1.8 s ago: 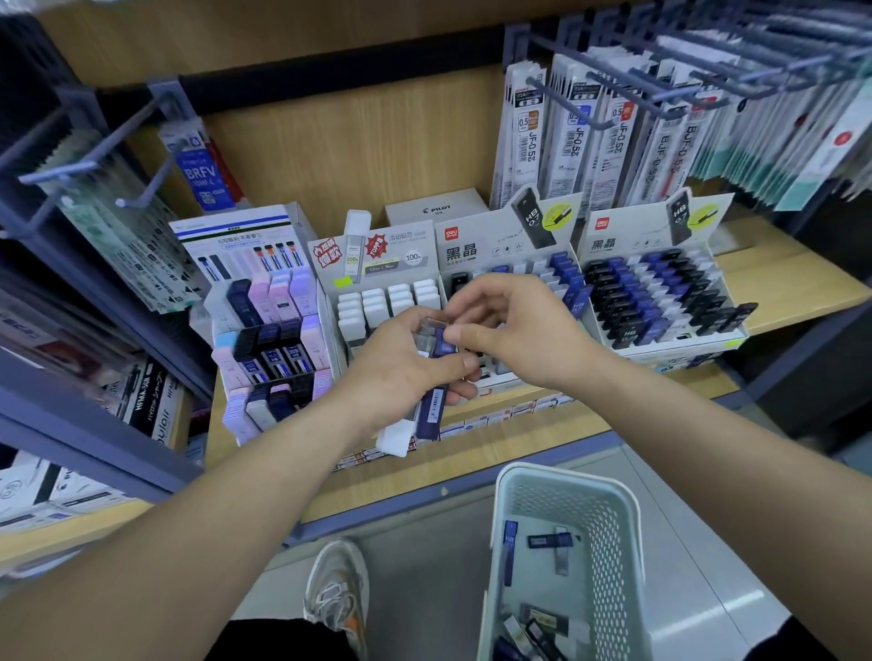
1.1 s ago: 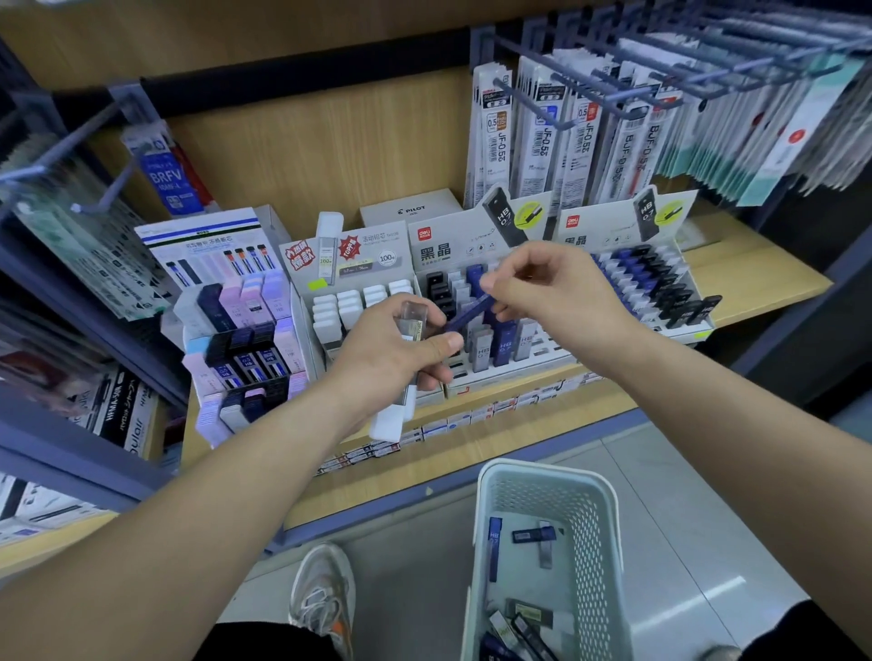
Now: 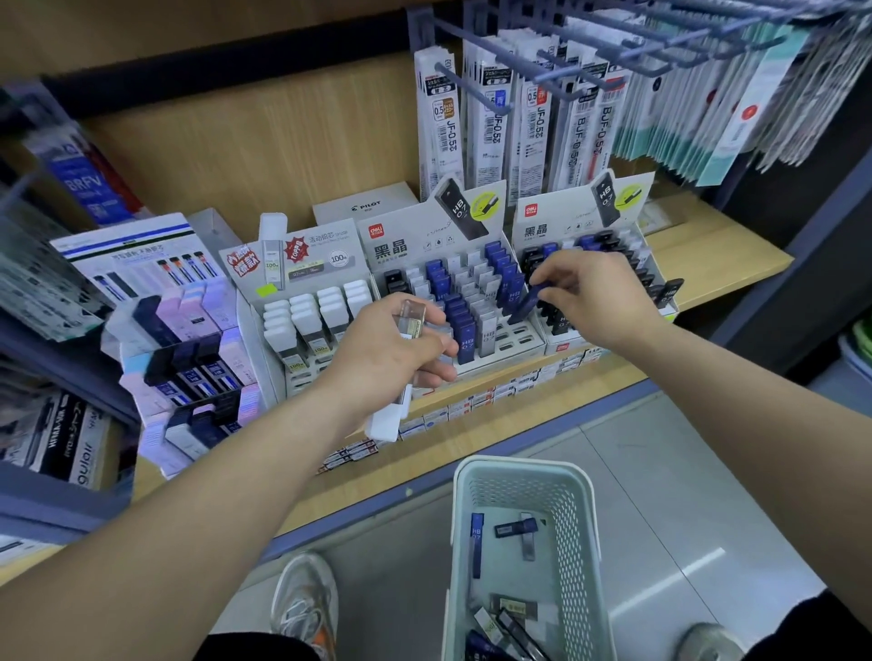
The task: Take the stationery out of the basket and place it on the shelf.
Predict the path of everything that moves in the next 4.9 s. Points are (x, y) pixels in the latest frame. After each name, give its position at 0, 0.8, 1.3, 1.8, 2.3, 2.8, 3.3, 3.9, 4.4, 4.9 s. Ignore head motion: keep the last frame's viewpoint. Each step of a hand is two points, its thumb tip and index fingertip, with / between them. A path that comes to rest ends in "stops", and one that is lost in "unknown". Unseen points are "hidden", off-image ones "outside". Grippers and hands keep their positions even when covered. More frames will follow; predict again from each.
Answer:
white-capped clear lead case: (410, 352) (386, 327) (399, 323) (430, 310) (436, 307) (441, 300) (461, 290) (361, 326) (322, 335) hidden
white-capped clear lead case: (388, 409) (379, 377) (392, 376) (429, 358) (434, 344) (424, 346) (421, 364) (282, 419) (240, 419) (236, 396)
left hand: (443, 337)/(441, 325) (406, 284)/(401, 276) (414, 271)/(410, 265) (435, 299)/(430, 287) (417, 310)/(413, 300) (412, 314)/(415, 297) (416, 329)/(412, 318) (292, 384)/(284, 377) (248, 384)/(236, 382) (228, 370)/(217, 365)
right hand: (545, 289)/(535, 282) (409, 341)/(443, 328) (390, 371)/(395, 345) (431, 366)/(423, 343) (457, 333)/(455, 330) (475, 291)/(466, 287) (487, 276)/(493, 256) (370, 308)/(365, 299) (326, 326)/(317, 317) (316, 324)/(293, 317)

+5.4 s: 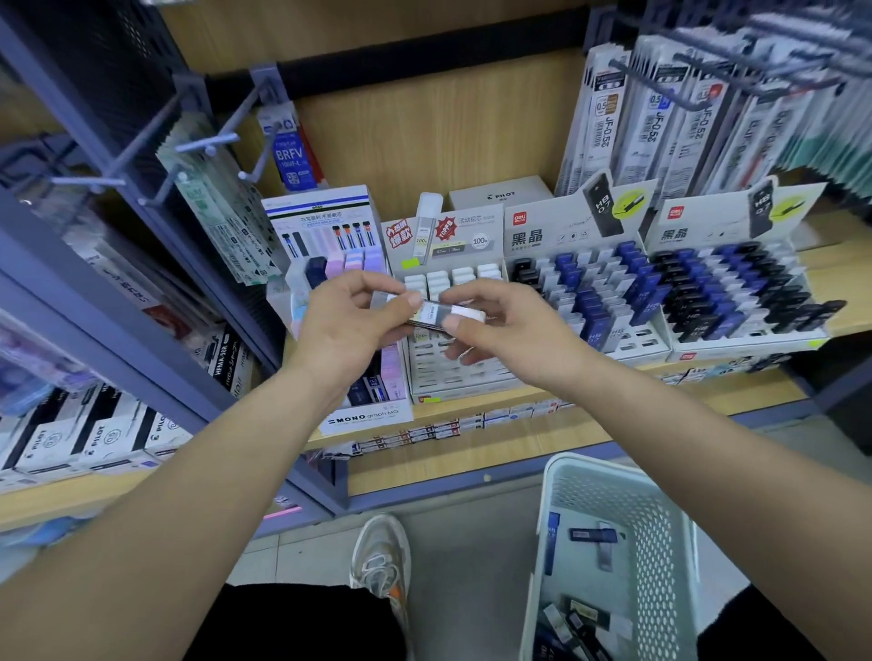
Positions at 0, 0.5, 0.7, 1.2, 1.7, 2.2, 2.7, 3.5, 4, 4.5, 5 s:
white-capped clear lead case: (436, 315) (474, 318) (482, 312) (483, 301) (488, 303) hidden hidden (491, 297) stops
black pencil lead case: hidden (439, 326) (438, 318) (402, 330) (396, 332) (405, 329) (443, 320) (636, 351) outside (804, 301) (793, 309)
left hand: (417, 297)/(404, 296) (468, 338)/(472, 318) (440, 329)/(447, 316) (409, 336)/(406, 324) (400, 335)/(399, 326) (407, 333)/(403, 319) (449, 333)/(444, 314) (621, 365)/(633, 353) (746, 375)/(736, 339) (723, 382)/(710, 341) (721, 381)/(705, 345)
right hand: (447, 320)/(443, 304) (499, 291)/(494, 284) (510, 280)/(514, 270) (489, 291)/(488, 284) (481, 287)/(469, 279) (480, 303)/(462, 288) (478, 293)/(473, 299) (669, 331)/(676, 318) outside (856, 284)/(844, 278) (837, 287)/(815, 285)

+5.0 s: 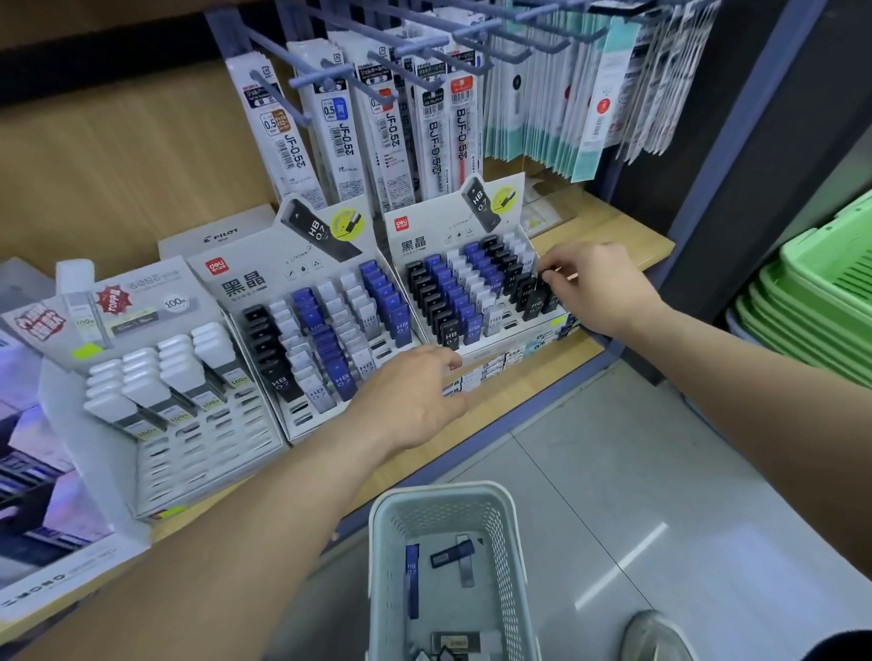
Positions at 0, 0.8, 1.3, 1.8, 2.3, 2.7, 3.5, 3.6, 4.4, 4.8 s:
pale green plastic basket: (450, 581) (450, 581) (450, 581) (450, 581) (452, 614) (453, 583) stops
black pencil lead case: hidden hidden hidden (484, 656) (484, 656) (484, 656) (505, 641) (507, 641) (507, 638) (496, 610)
left hand: (472, 390)/(461, 353) (466, 386)/(461, 352) (466, 385)/(461, 353) (431, 562)/(429, 508) outside/(460, 600) outside/(476, 572) outside/(484, 625) outside/(488, 625) outside/(494, 624) (502, 650)/(490, 586)
right hand: (551, 269)/(538, 270) (561, 294)/(546, 264) (553, 300)/(537, 265) (554, 462)/(557, 422) (515, 634)/(529, 641) (518, 568)/(522, 553) (521, 562)/(528, 558) (521, 562)/(528, 558) (519, 565)/(526, 565) (517, 564)/(524, 568)

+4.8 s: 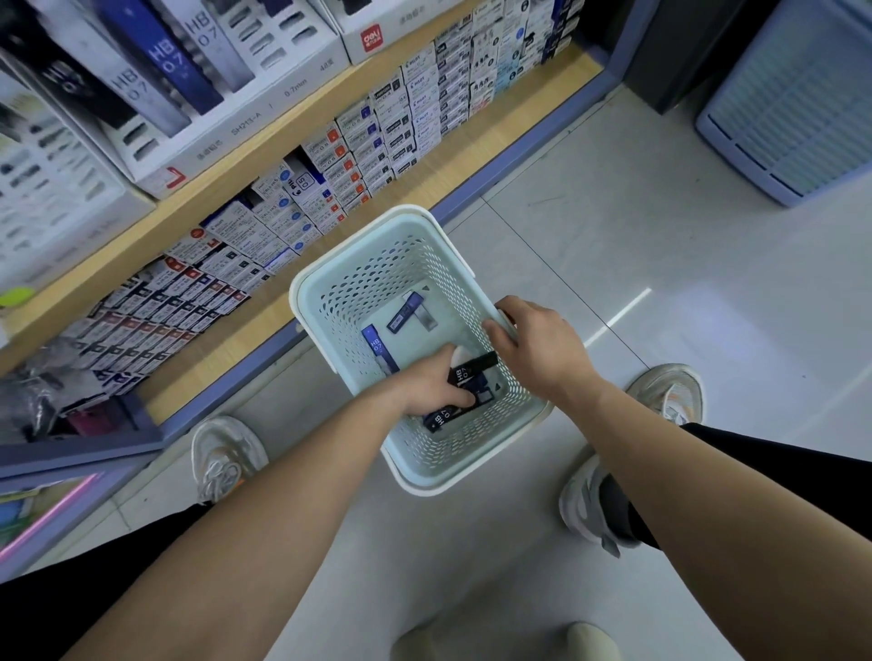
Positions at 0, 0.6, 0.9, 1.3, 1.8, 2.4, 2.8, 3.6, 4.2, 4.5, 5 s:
black pencil lead case: (473, 368) (426, 322) (424, 309) (451, 274) (409, 305) (416, 310) (415, 309) (432, 217) outside outside (30, 70)
blue pencil lead case: (476, 386) (433, 350) (432, 336) (430, 323) (383, 285) (383, 288) (367, 295) (213, 187) outside outside outside
black pencil lead case: (450, 410) (421, 394) (425, 382) (426, 369) (398, 333) (397, 329) (394, 328) (265, 300) outside outside outside
bunch of white-capped lead cases: (456, 358) (400, 335) (398, 326) (398, 326) (362, 303) (357, 300) (351, 300) (182, 192) outside outside outside
left hand: (476, 395)/(463, 347) (438, 359)/(425, 334) (437, 345)/(428, 321) (433, 336)/(427, 319) (393, 285)/(381, 283) (409, 280)/(367, 279) (406, 288)/(383, 282) (301, 230)/(251, 202) (2, 185)/outside outside outside
right hand: (487, 318)/(496, 322) (476, 279)/(477, 258) (430, 297)/(433, 276) (474, 263)/(476, 243) (399, 322)/(406, 303) (404, 324)/(406, 303) (399, 322)/(406, 303) (403, 154)/(433, 106) outside outside (27, 37)/outside

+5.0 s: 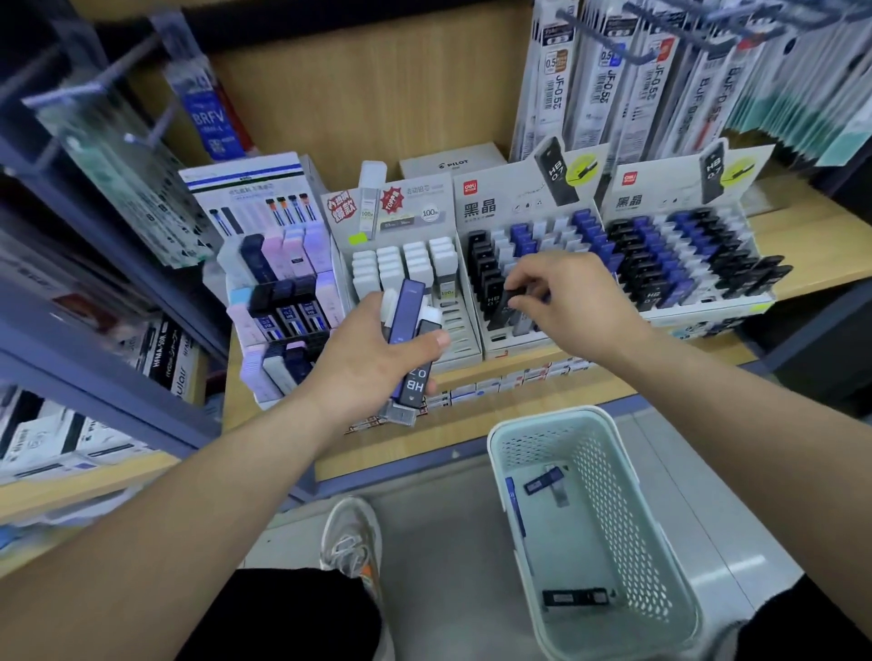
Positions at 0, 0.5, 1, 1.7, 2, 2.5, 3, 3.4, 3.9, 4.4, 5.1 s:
blue pencil lead case: (406, 318) (398, 314) (459, 335) (494, 297) (516, 326) (603, 319) (627, 280) (619, 283) (615, 283) (637, 271) (637, 271)
black pencil lead case: (418, 369) (411, 369) (458, 398) (469, 368) (471, 358) (515, 366) (518, 374) (512, 382) (512, 375) (543, 377) (588, 318)
bunch of white-capped lead cases: (390, 316) (382, 314) (442, 330) (446, 318) (447, 306) (495, 314) (499, 323) (498, 332) (495, 325) (524, 324) (503, 297)
left hand: (447, 332)/(419, 320) (442, 330)/(411, 319) (499, 363)/(478, 334) (495, 325)/(480, 311) (496, 307)/(472, 300) (556, 322)/(519, 310) (545, 335)/(518, 320) (543, 347)/(515, 331) (542, 339)/(516, 322) (580, 349)/(552, 321) (558, 305)/(533, 290)
right hand: (515, 297)/(507, 288) (493, 281)/(484, 264) (476, 301)/(481, 296) (534, 293)/(533, 288) (522, 345)/(504, 272) (607, 291)/(610, 269) (642, 265)/(645, 256) (640, 263)/(625, 256) (612, 256)/(604, 250) (564, 335)/(566, 320) (612, 299)/(596, 301)

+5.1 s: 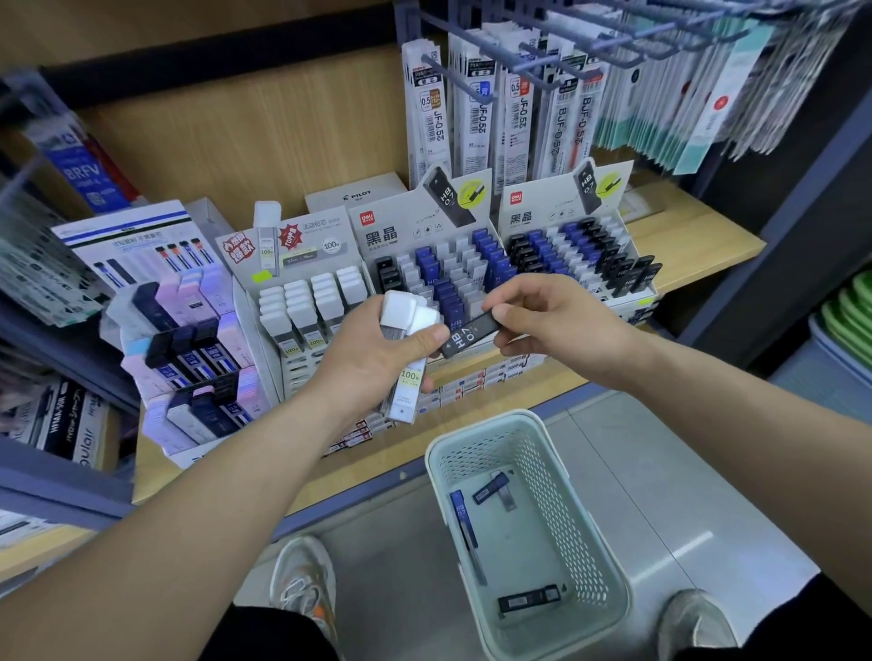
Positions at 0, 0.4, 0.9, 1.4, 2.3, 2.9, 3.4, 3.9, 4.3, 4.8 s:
black pencil lead case: (471, 333) (512, 322) (576, 345) (673, 224) (643, 263) (645, 265) (646, 276) stops
white-capped clear lead case: (413, 368) (455, 349) (517, 340) (527, 345) (513, 342) (517, 343) (498, 368) (413, 303) (366, 306) (359, 309)
bunch of white-capped lead cases: (395, 322) (438, 301) (509, 290) (527, 296) (510, 294) (505, 293) (485, 313) (313, 350) (269, 385) (265, 382)
left hand: (445, 324)/(424, 312) (495, 310)/(469, 294) (558, 307)/(532, 284) (567, 317)/(546, 295) (553, 310)/(533, 291) (554, 311)/(530, 293) (535, 344)/(514, 313) (363, 359)/(332, 352) (311, 404)/(285, 385) (298, 400)/(287, 367)
right hand: (497, 312)/(484, 315) (540, 304)/(535, 303) (583, 355)/(563, 309) (692, 213)/(700, 204) (650, 241)/(636, 243) (634, 253)/(630, 237) (517, 319)/(523, 311) (436, 268)/(425, 261) (372, 292)/(365, 287) (369, 290)/(360, 287)

